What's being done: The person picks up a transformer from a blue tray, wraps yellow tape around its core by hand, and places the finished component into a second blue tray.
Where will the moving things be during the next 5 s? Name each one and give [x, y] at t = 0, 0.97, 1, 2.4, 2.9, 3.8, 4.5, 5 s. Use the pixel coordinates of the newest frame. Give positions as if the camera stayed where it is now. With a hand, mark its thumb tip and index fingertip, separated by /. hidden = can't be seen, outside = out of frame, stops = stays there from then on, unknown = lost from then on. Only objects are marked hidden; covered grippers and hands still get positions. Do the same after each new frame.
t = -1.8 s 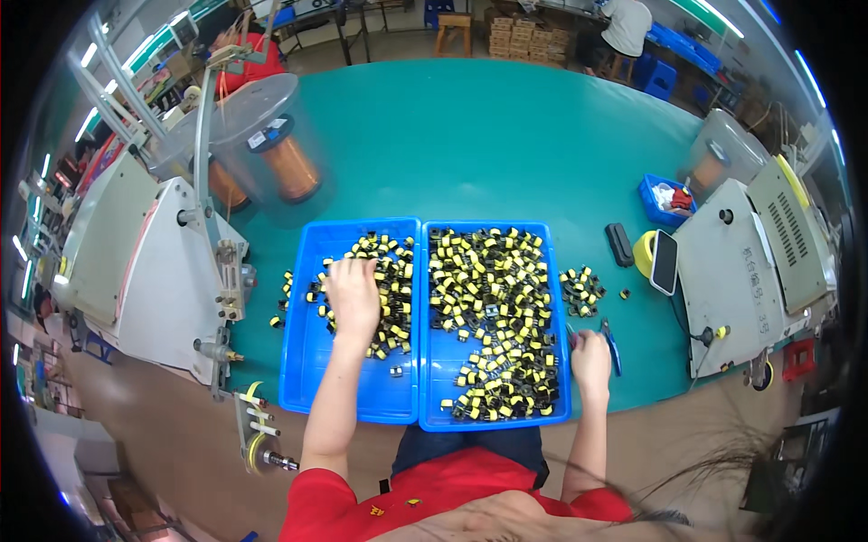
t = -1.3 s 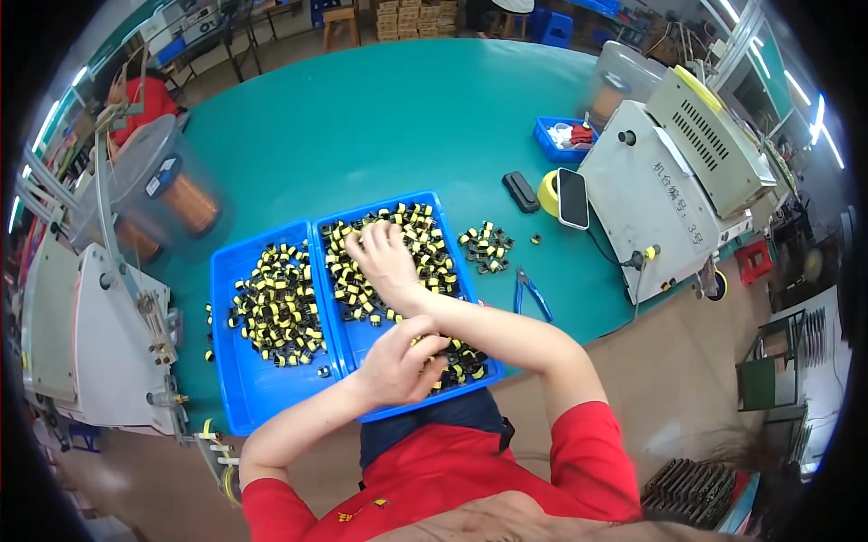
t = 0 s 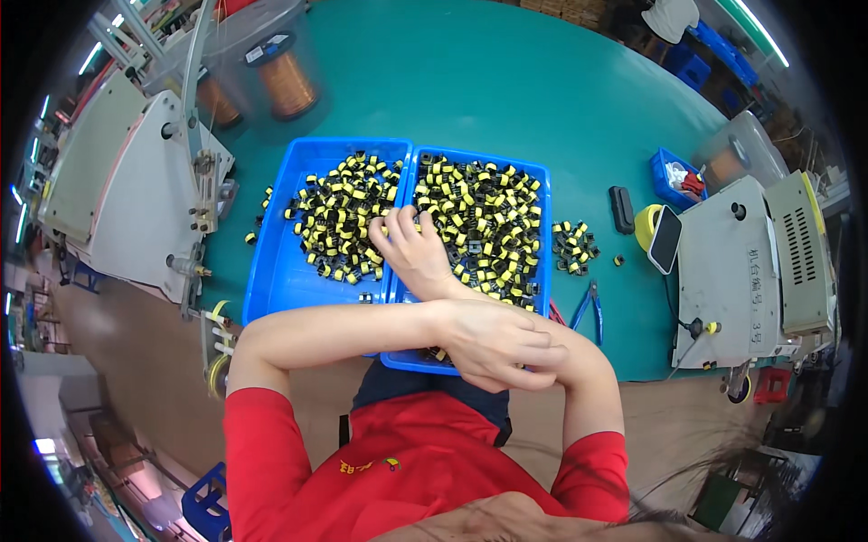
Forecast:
handful of yellow-taped black transformers: hidden hidden hidden hidden hidden [447, 254] [468, 247] [471, 238]
left hand: [507, 385]/[546, 376] [499, 403]/[502, 390] [497, 404]/[500, 392] [453, 210]/[455, 194] [376, 167]/[401, 178] [415, 188]/[428, 196] [451, 239]/[456, 226] [439, 218]/[457, 211]
right hand: [393, 237]/[382, 216] [467, 356]/[434, 342] [470, 357]/[435, 344] [416, 335]/[415, 298] [417, 325]/[421, 289] [432, 265]/[436, 247] [488, 222]/[463, 230] [500, 214]/[473, 228]

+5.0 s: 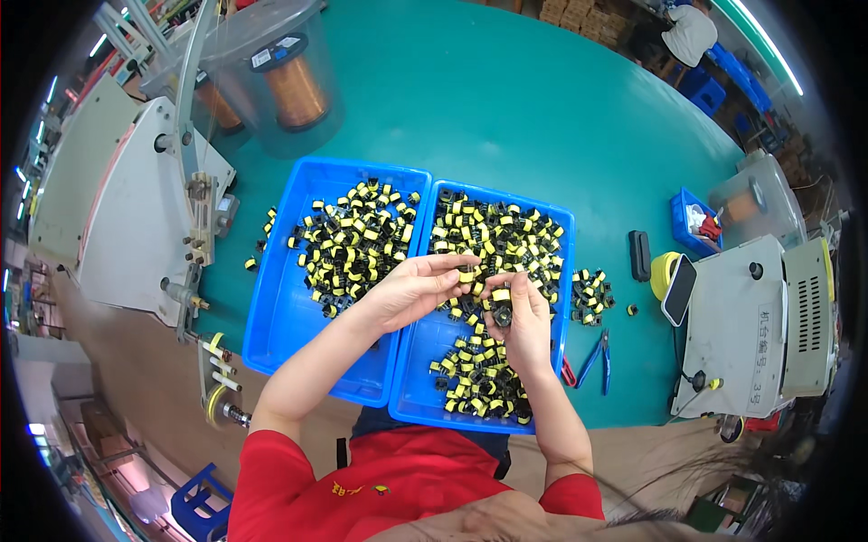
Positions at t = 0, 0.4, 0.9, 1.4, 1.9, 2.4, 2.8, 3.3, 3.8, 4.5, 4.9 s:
handful of yellow-taped black transformers: [488, 293] [477, 284] [481, 287] [471, 290] [479, 290] [468, 287] [471, 288] [469, 289] [471, 296] [466, 286] [465, 288]
left hand: [457, 271]/[475, 260] [450, 263]/[471, 256] [468, 276]/[474, 262] [458, 266]/[476, 265] [468, 278]/[474, 268] [457, 259]/[463, 267] [476, 285]/[473, 272] [455, 267]/[480, 261] [455, 262]/[475, 269] [453, 252]/[471, 266] [453, 252]/[470, 271]
right hand: [522, 271]/[491, 281] [481, 295]/[481, 268] [470, 298]/[490, 255] [493, 289]/[495, 254] [502, 281]/[489, 258] [487, 289]/[488, 266] [483, 297]/[486, 273] [504, 291]/[497, 266] [514, 270]/[487, 265] [507, 285]/[507, 257] [486, 290]/[503, 254]

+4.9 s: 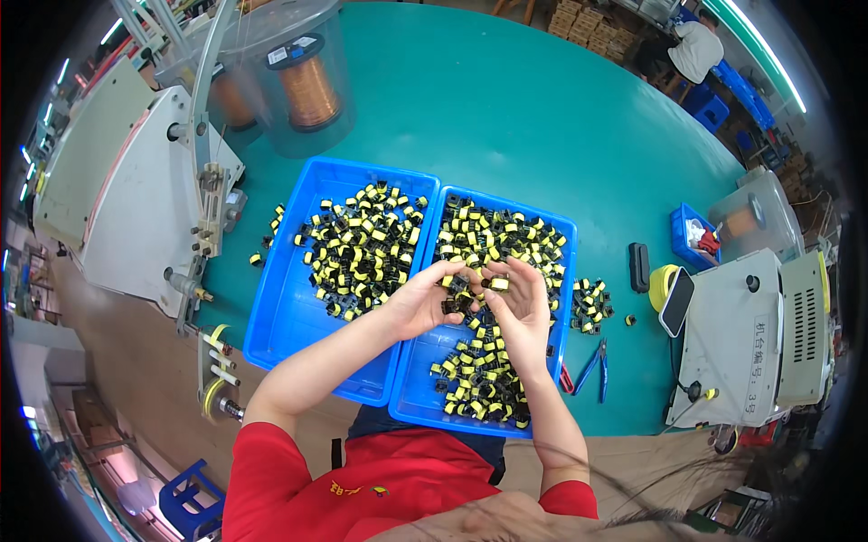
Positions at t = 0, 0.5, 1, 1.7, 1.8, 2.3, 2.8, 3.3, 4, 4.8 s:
handful of yellow-taped black transformers: [469, 291] [474, 297] [470, 289] [341, 197] [339, 201] hidden hidden hidden hidden hidden
handful of yellow-taped black transformers: hidden hidden hidden hidden hidden hidden hidden hidden [445, 351] [483, 304]
left hand: [458, 256]/[475, 275] [472, 278]/[482, 278] [481, 291]/[482, 276] [350, 193]/[342, 181] [347, 196]/[336, 184] [367, 200]/[355, 188] [369, 204]/[362, 193] [378, 207]/[369, 194] [378, 205]/[372, 191] [470, 303]/[470, 277]
right hand: [490, 294]/[507, 260] [479, 298]/[496, 279] [481, 297]/[494, 279] [447, 341]/[453, 326] [441, 370]/[451, 341] [438, 397]/[433, 361] [430, 385]/[423, 357] [432, 398]/[411, 370] [447, 367]/[436, 336] [501, 285]/[475, 280]

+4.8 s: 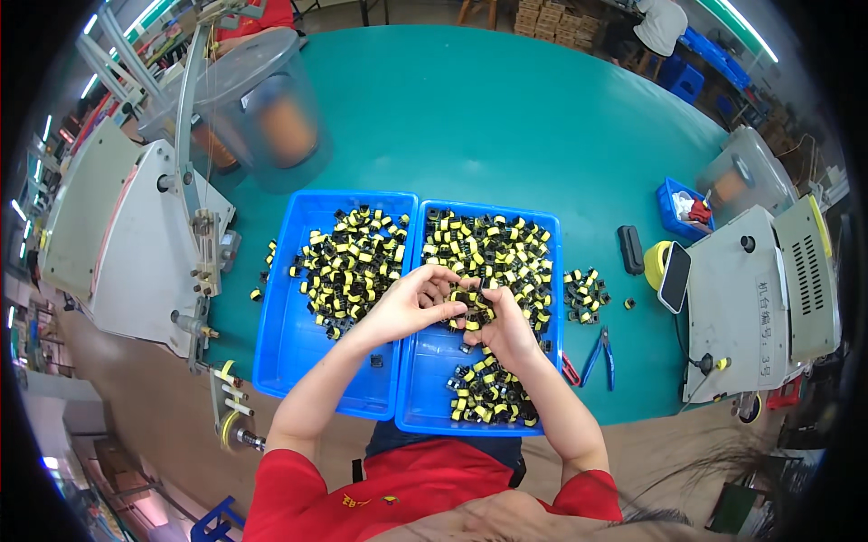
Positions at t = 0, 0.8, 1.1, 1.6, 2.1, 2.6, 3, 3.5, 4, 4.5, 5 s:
left hand: [460, 309]/[457, 284] [441, 279]/[446, 268] [440, 273]/[449, 258] [454, 298]/[459, 273] [445, 293]/[453, 272] [467, 304]/[464, 289] [445, 283]/[458, 262] [454, 296]/[455, 277] [463, 308]/[461, 287] [447, 282]/[464, 276] [465, 306]/[473, 291]
right hand: [489, 288]/[463, 287] [500, 283]/[472, 276] [502, 287]/[474, 276] [499, 289]/[473, 271] [506, 280]/[485, 265] [498, 283]/[470, 280] [501, 282]/[480, 276] [480, 302]/[464, 296] [467, 296]/[464, 293] [502, 272]/[478, 277] [479, 285]/[480, 291]

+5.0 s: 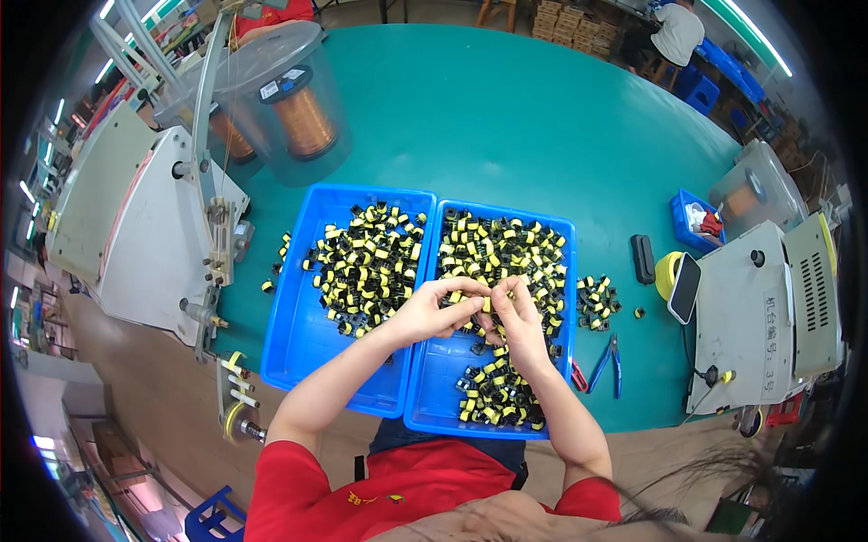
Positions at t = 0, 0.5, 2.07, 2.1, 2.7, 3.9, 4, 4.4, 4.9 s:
handful of yellow-taped black transformers: [477, 302] [474, 303] [475, 284] [474, 284] [481, 288] [385, 238] hidden hidden hidden
left hand: [481, 307]/[488, 292] [471, 301]/[466, 283] [458, 278]/[475, 259] [458, 278]/[475, 259] [459, 278]/[475, 264] [394, 232]/[393, 221] [369, 224]/[367, 208] [442, 287]/[438, 276] [439, 281]/[435, 266]
right hand: [496, 287]/[496, 293] [499, 284]/[490, 288] [493, 290]/[485, 274] [490, 292]/[485, 273] [486, 302]/[496, 274] [455, 340]/[448, 311] [456, 342]/[446, 311] [452, 347]/[450, 318] [447, 347]/[448, 310]

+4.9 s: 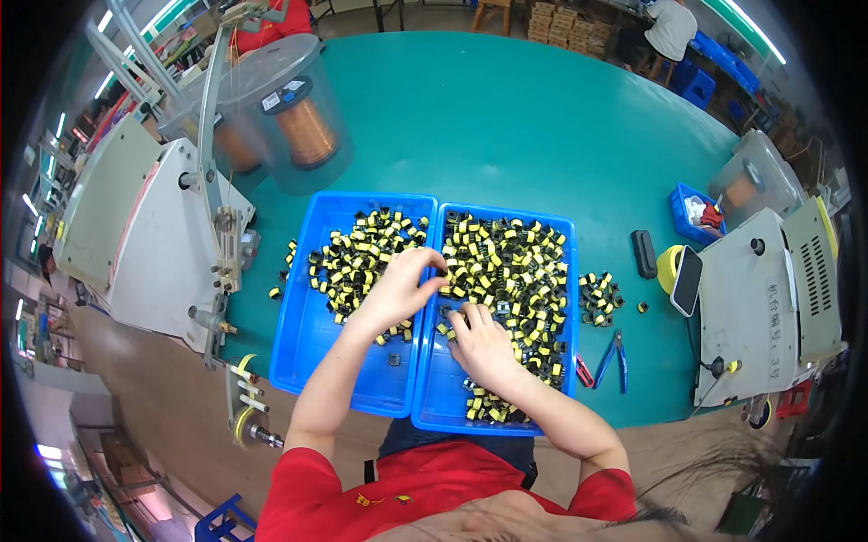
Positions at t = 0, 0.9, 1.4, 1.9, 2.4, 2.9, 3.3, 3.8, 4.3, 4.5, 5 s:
yellow-taped black transformer: [443, 280] [467, 277] [473, 290] [472, 291] [469, 289] [434, 277] hidden hidden hidden hidden hidden
handful of yellow-taped black transformers: hidden [446, 338] [444, 341] [444, 342] [446, 341] [465, 318] [476, 316] [475, 310] [477, 304] [477, 304] [473, 317]
left hand: [443, 283]/[439, 268] [458, 285]/[470, 261] [461, 284]/[481, 272] [462, 287]/[486, 275] [458, 287]/[483, 274] [454, 284]/[458, 269] [473, 313]/[475, 289] [476, 302]/[470, 276] [478, 298]/[471, 284] [471, 290]/[470, 283] [451, 271]/[460, 267]
right hand: [453, 347]/[453, 311] [449, 353]/[452, 310] [447, 351]/[449, 311] [448, 357]/[443, 323] [453, 352]/[444, 320] [459, 316]/[454, 297] [490, 294]/[464, 294] [498, 285]/[472, 286] [488, 288]/[478, 282] [484, 290]/[475, 280] [503, 287]/[466, 314]

